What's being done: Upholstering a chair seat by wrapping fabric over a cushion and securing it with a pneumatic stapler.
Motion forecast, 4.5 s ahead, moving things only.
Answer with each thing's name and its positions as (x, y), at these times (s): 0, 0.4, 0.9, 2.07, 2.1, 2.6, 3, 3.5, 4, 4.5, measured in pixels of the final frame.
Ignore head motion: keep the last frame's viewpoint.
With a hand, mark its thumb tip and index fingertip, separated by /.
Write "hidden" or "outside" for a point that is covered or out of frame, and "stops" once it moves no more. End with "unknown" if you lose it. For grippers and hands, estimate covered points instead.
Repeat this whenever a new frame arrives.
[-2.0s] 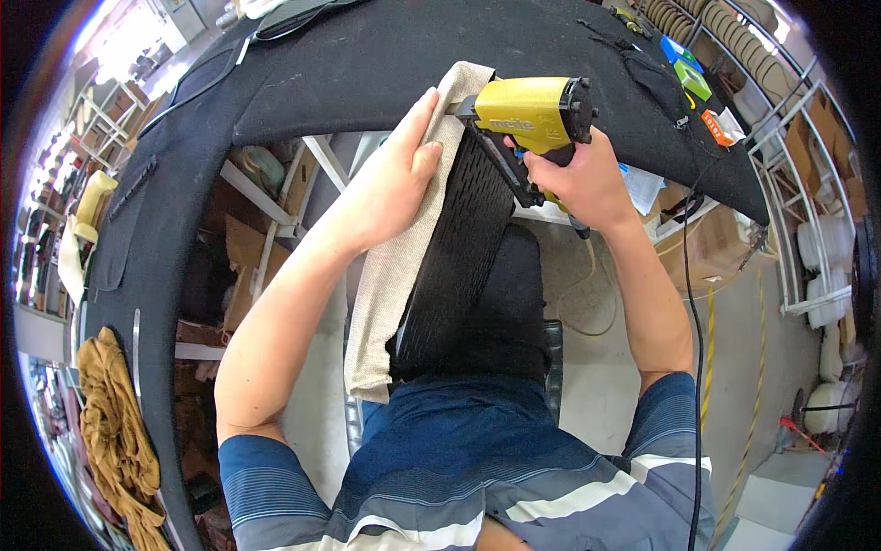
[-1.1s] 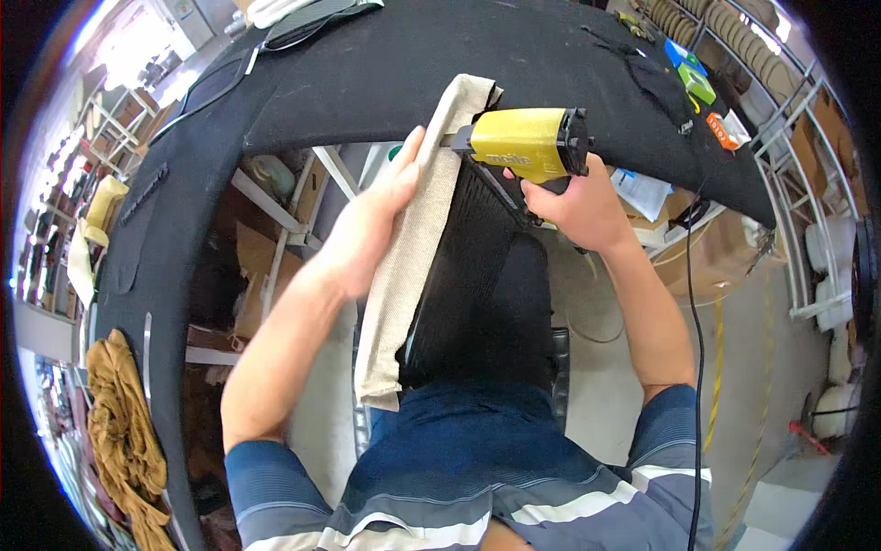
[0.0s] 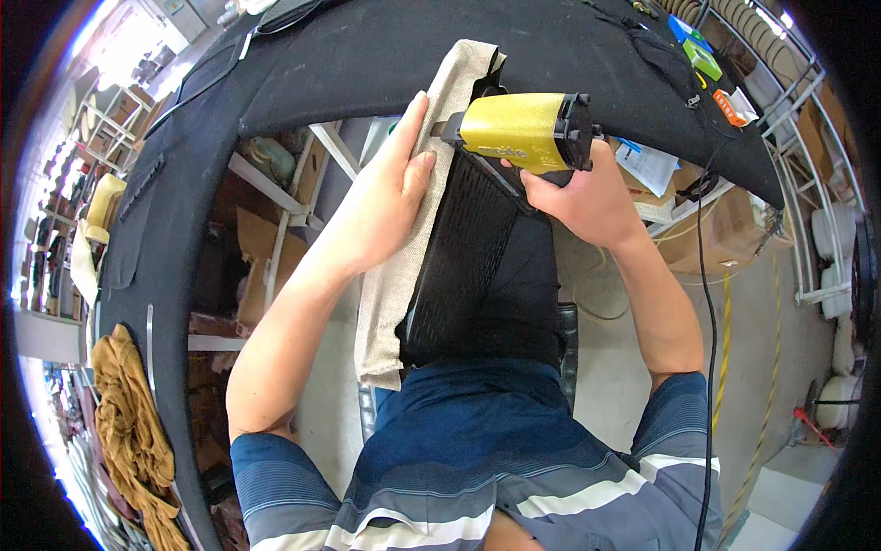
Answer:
yellow pneumatic stapler: (520, 138) (517, 149) (528, 159) (516, 177) (518, 175) (517, 174) (508, 184) (518, 195) (529, 210) (513, 209)
left hand: (430, 155)/(420, 99) (410, 153)/(417, 119) (422, 184)/(409, 125) (410, 206)/(401, 141) (413, 206)/(403, 141) (418, 208)/(404, 140) (397, 192)/(403, 146) (401, 231)/(399, 181) (413, 240)/(397, 167) (414, 239)/(398, 165)
right hand: (526, 177)/(517, 150) (520, 189)/(512, 156) (531, 203)/(520, 168) (520, 218)/(514, 187) (522, 218)/(516, 186) (517, 217)/(509, 186) (515, 227)/(508, 197) (518, 232)/(512, 202) (528, 248)/(519, 219) (518, 249)/(508, 217)

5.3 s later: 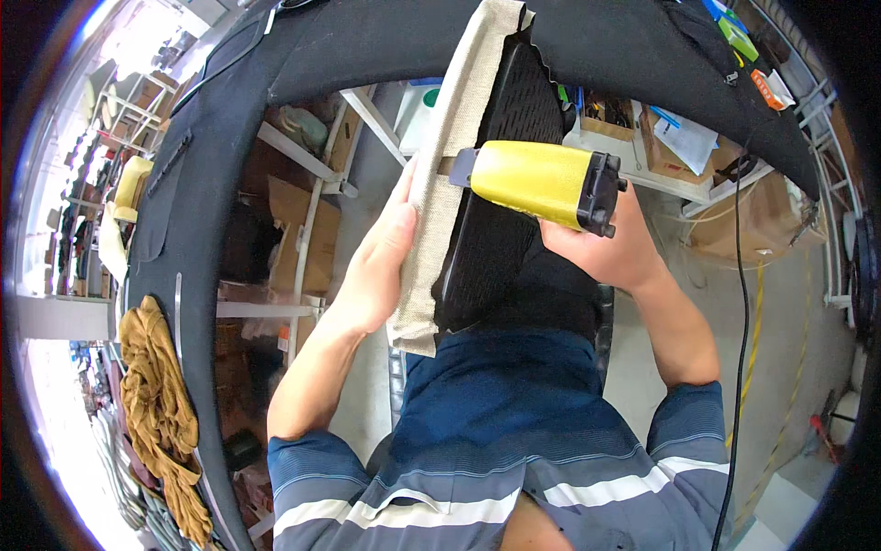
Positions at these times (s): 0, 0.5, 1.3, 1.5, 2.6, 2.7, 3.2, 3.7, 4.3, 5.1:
yellow pneumatic stapler: (537, 185) (542, 202) (529, 222) (529, 216) (518, 248) (516, 260) (523, 256) (513, 268) (511, 278) (504, 300)
left hand: (410, 203)/(423, 164) (431, 225)/(416, 152) (431, 225)/(416, 150) (415, 229)/(407, 168) unknown
right hand: (545, 225)/(537, 193) (547, 242)/(541, 212) (534, 257)/(535, 212) (534, 256)/(535, 220) (525, 279)/(524, 233) (522, 282)/(522, 236) (526, 290)/(527, 250) (518, 296)/(516, 254) (513, 302)/(509, 262) (506, 318)/(504, 275)

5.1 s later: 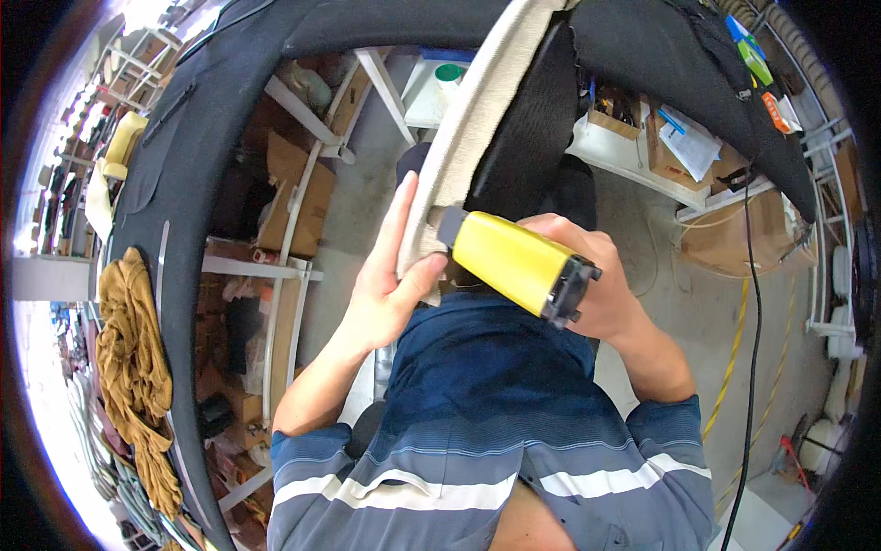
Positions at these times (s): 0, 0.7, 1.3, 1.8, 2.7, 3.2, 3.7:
beige fabric-covered chair seat with black base: (489, 135) (541, 161) (560, 178) (538, 140) (521, 151) (532, 159) (562, 80)
yellow pneumatic stapler: (515, 263) (661, 56) (648, 45) (648, 45) (648, 45) (648, 45) hidden
left hand: (438, 261)/(407, 180) (508, 306)/(481, 229) (513, 301)/(496, 248) (508, 295)/(496, 240) (501, 285)/(475, 219) (489, 302)/(472, 257) (336, 194)/(343, 164)
right hand: (512, 285)/(515, 240) (667, 81)/(671, 52) outside (448, 232)/(465, 224) (525, 61)/(514, 56) (572, 34)/(552, 36) unknown

